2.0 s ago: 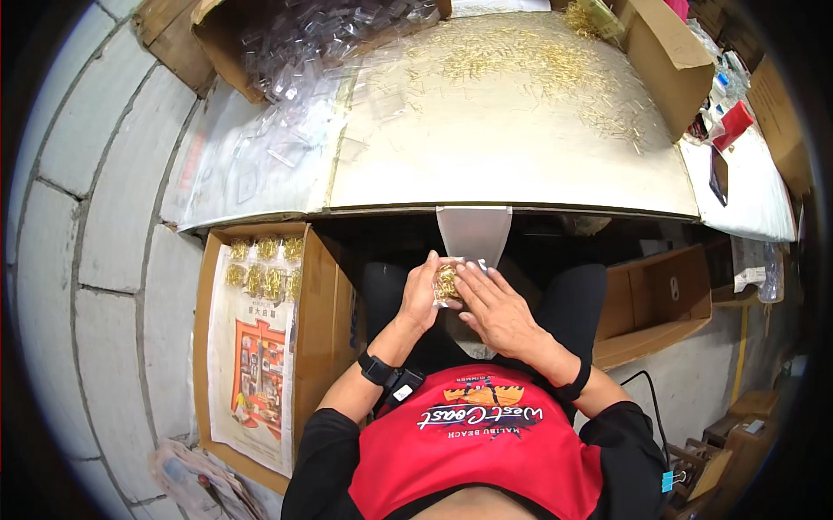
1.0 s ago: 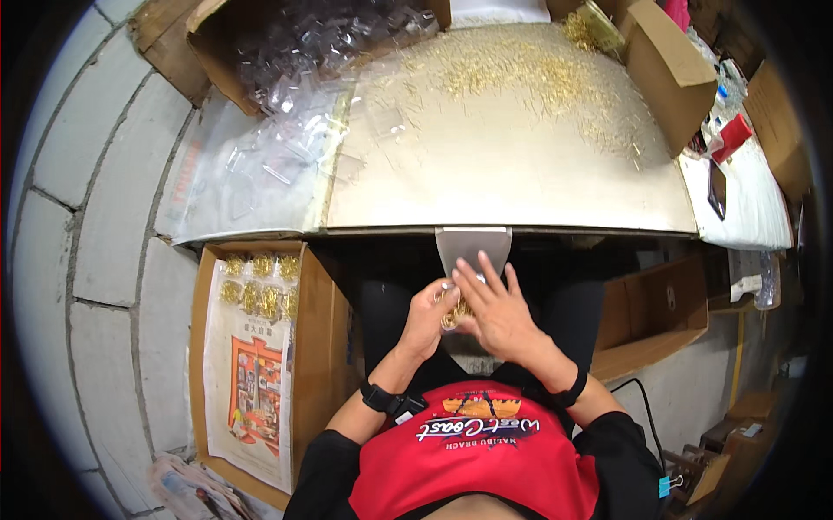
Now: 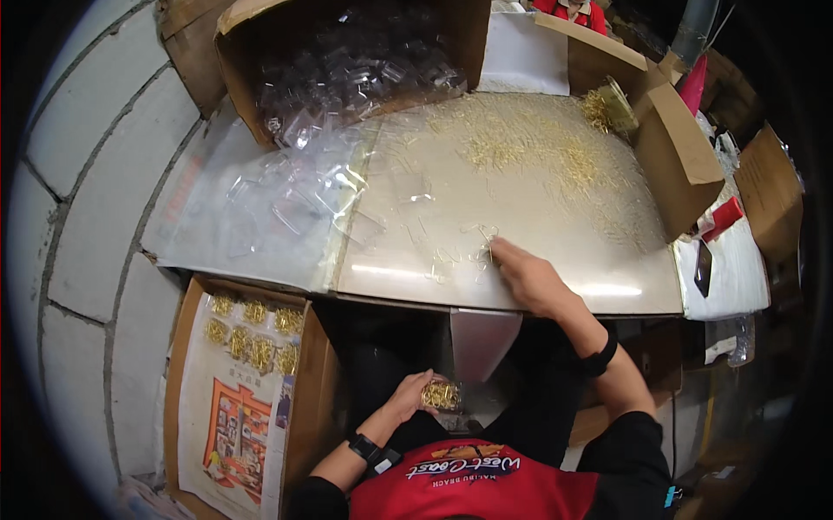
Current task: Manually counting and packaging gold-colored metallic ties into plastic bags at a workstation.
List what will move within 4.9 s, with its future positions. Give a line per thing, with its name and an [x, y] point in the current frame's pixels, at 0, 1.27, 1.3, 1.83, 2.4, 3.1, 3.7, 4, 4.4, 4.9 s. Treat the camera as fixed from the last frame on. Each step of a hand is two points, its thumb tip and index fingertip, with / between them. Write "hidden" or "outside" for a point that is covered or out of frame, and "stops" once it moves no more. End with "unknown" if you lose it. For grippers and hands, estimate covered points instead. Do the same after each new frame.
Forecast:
clear plastic pack of gold ties: [441, 394] [476, 408] [474, 412] [475, 399] [438, 401] [276, 422] [292, 408] stops
small clear plastic pack: [363, 230] [363, 230] [363, 230] [363, 230] [363, 230] [363, 230] [363, 230] [363, 230] [364, 232] [411, 403]
bunch of loose gold ties: [493, 149] [493, 149] [493, 149] [493, 149] [493, 149] [493, 149] [493, 149] [493, 149] [510, 203] [496, 238]
left hand: [431, 370]/[446, 381] [480, 396]/[485, 394] [481, 396]/[486, 392] [469, 383]/[485, 382] [409, 395]/[432, 392] [254, 422]/[258, 423] [268, 409]/[255, 394] [332, 249]/[327, 255] [373, 213]/[367, 212] [414, 401]/[416, 376]
right hand: [509, 273]/[496, 244] [482, 416]/[487, 384] [480, 416]/[483, 387] [497, 417]/[498, 391] [516, 405]/[518, 383] [468, 424]/[462, 408] [531, 356]/[526, 338] [538, 152]/[544, 143] [530, 217]/[530, 190] [517, 266]/[531, 234]

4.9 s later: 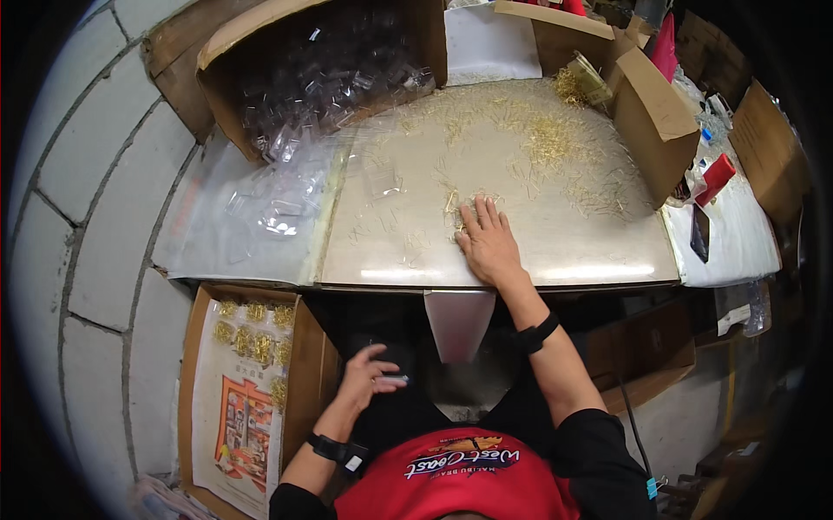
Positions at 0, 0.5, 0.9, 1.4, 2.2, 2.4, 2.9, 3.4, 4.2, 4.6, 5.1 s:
small clear plastic pack: [391, 377] [449, 361] [454, 365] [454, 368] [437, 369] [433, 361] [443, 363] [438, 368] [444, 368] [442, 364] [417, 373]
bunch of loose gold ties: [461, 213] [464, 259] [458, 341] [454, 368] hidden hidden hidden hidden hidden hidden hidden
left hand: [381, 367]/[386, 345] [439, 361]/[446, 336] [437, 369]/[452, 346] [442, 373]/[454, 351] [428, 346]/[441, 344] [423, 341]/[439, 341] [432, 348]/[442, 345] [435, 352]/[441, 348] [425, 350]/[440, 348] [423, 346]/[438, 345] [409, 359]/[411, 354]
right hand: [467, 230]/[480, 200] [484, 296]/[490, 267] [503, 349]/[500, 331] [485, 362]/[477, 346] [439, 384]/[443, 346] [443, 382]/[442, 358] [459, 384]/[458, 352] [455, 381]/[448, 358] [467, 364]/[472, 366] [464, 359]/[471, 362] [461, 288]/[476, 255]

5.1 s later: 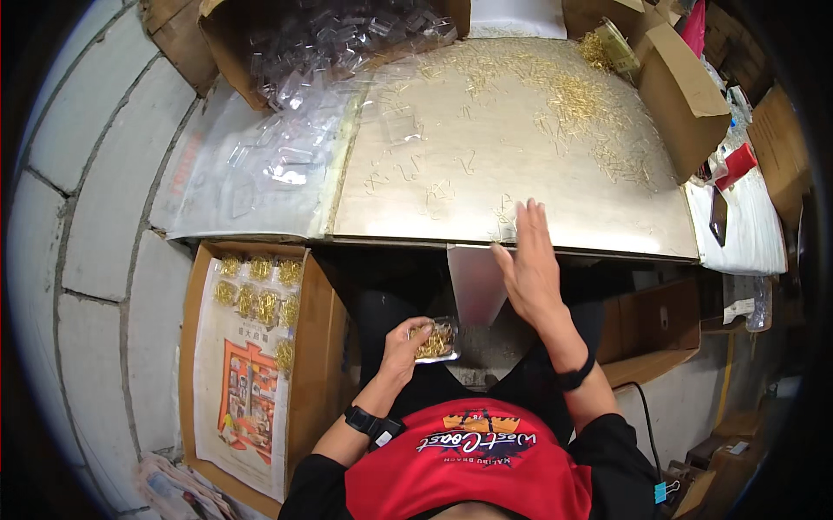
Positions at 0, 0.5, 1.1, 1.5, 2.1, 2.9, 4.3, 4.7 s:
small clear plastic pack: [436, 341] [472, 338] [467, 355] [487, 357] [463, 344] [487, 343] [470, 324] [474, 324]
left hand: [431, 327]/[433, 321] [463, 313]/[475, 314] [456, 329]/[473, 338] [473, 319]/[493, 330] [451, 312]/[472, 317] [474, 319]/[489, 319] [454, 310]/[463, 303] [456, 314]/[462, 305]
right hand: [493, 247]/[511, 210] [473, 268]/[458, 245] [513, 348]/[509, 330] [492, 344]/[489, 326] [466, 366]/[469, 325] [505, 342]/[503, 332] [467, 360]/[476, 350] [463, 354]/[469, 348]

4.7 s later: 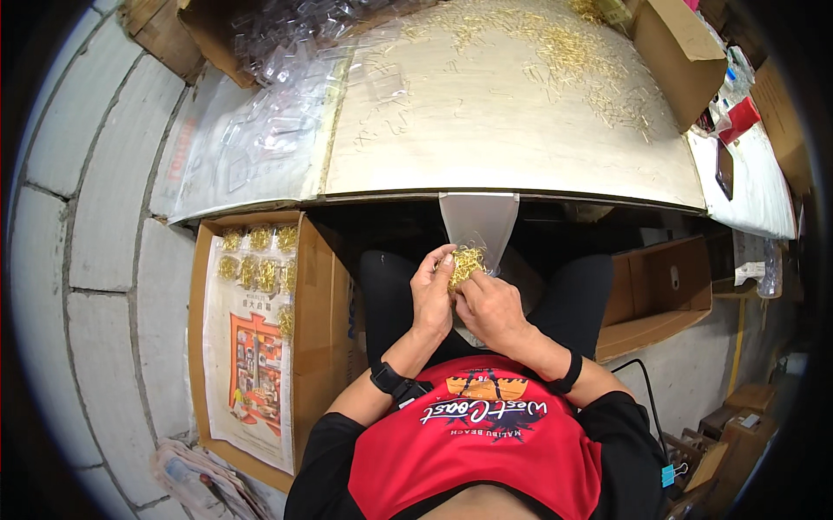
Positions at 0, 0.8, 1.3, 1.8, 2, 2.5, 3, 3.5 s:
small clear plastic pack: [466, 266] [494, 277] [482, 273] [470, 268] [462, 267] [468, 269] [472, 280] [477, 289]
left hand: [447, 256]/[454, 248] [472, 260]/[482, 253] [466, 254]/[480, 253] [444, 247]/[463, 246] [436, 249]/[456, 248] [439, 245]/[468, 243] [422, 242]/[479, 242] [422, 243]/[470, 256]
right hand: [456, 300]/[461, 292] [507, 300]/[506, 293] [486, 284]/[488, 280] [472, 311]/[463, 270] [466, 316]/[456, 279] [474, 259]/[472, 208] [451, 272]/[448, 211] [440, 262]/[434, 206]

